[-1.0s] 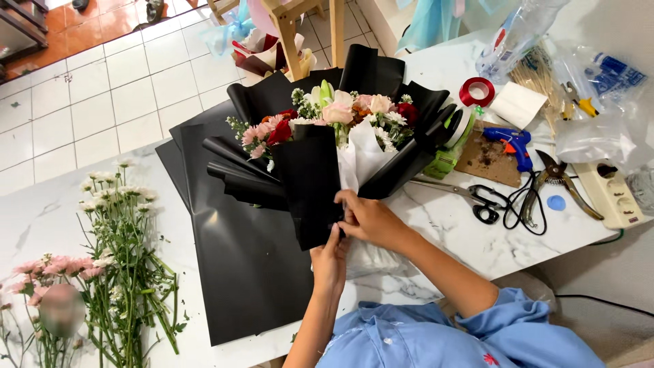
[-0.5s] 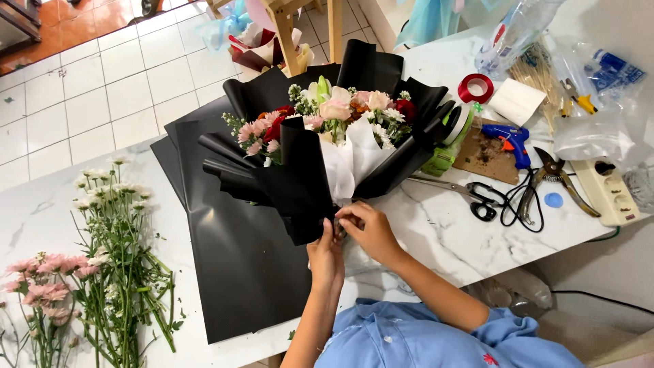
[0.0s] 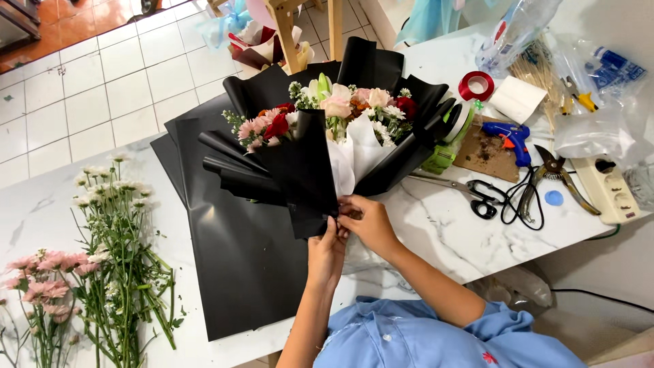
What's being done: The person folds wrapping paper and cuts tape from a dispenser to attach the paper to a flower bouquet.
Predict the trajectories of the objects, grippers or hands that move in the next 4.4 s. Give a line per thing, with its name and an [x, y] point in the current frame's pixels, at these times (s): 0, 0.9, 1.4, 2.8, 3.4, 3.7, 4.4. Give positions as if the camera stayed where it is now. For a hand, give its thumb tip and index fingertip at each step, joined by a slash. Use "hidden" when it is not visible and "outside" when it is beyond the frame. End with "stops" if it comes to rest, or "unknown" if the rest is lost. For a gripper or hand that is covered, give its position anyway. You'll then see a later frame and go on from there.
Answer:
folded black wrapping paper: [304, 176] [279, 197] stops
left hand: [331, 215]/[336, 217] [325, 206]/[328, 202] [333, 198]/[330, 200] stops
right hand: [339, 217]/[335, 201] [332, 198]/[331, 199] [336, 200]/[337, 198] [356, 212]/[359, 201] [342, 207]/[345, 207] stops

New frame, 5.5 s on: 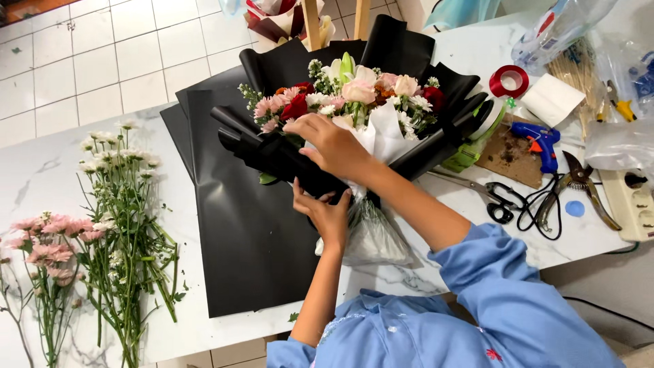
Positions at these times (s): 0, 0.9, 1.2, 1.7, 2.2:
right hand: [300, 149]/[285, 132] [350, 199]/[330, 185] [354, 202]/[340, 189] [404, 203]/[386, 198] [473, 144]/[473, 147]

